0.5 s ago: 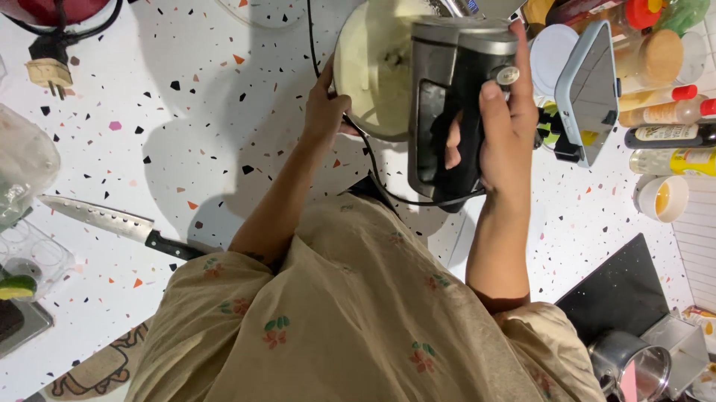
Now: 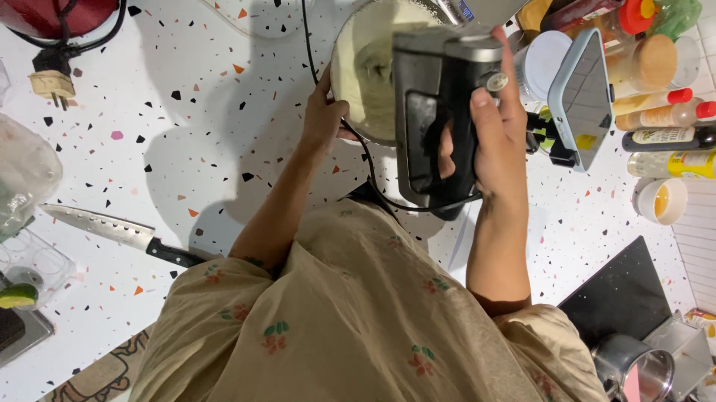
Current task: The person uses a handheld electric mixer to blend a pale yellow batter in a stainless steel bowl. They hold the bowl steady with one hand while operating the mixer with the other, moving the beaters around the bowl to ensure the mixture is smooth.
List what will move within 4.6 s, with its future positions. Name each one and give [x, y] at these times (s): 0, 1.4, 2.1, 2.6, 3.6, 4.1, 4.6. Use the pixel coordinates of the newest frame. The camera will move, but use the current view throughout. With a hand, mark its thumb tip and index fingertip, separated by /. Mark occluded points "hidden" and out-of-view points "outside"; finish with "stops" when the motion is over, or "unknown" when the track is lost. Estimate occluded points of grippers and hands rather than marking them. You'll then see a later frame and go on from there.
black and silver electric hand mixer: [443, 118] [460, 127] [450, 138] [458, 123] [440, 133] [458, 139] [456, 113]
right hand: [475, 89]/[504, 31] [491, 98]/[518, 42] [484, 105]/[500, 48] [489, 92]/[517, 37] [474, 108]/[497, 45] [491, 108]/[511, 50] [488, 78]/[518, 25]

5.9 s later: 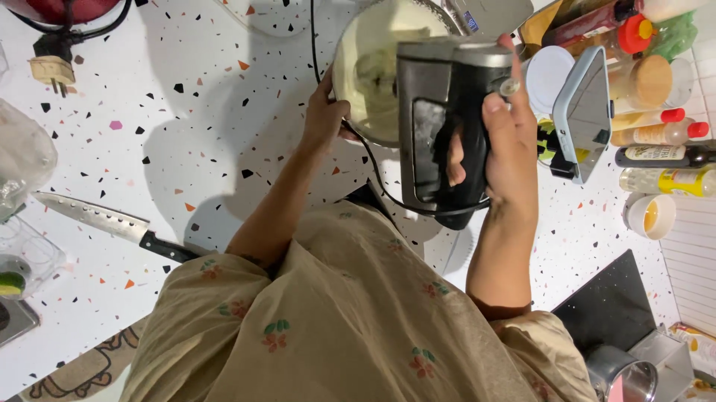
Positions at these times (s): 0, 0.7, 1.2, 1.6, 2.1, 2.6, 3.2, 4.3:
black and silver electric hand mixer: [450, 127] [455, 109] [447, 132] [450, 137] [465, 136] [465, 119] [449, 142] [440, 141]
right hand: [489, 95]/[510, 38] [495, 74]/[520, 20] [484, 102]/[506, 43] [484, 111]/[504, 51] [499, 103]/[518, 46] [502, 89]/[532, 38] [485, 113]/[503, 60] [493, 127]/[500, 81]

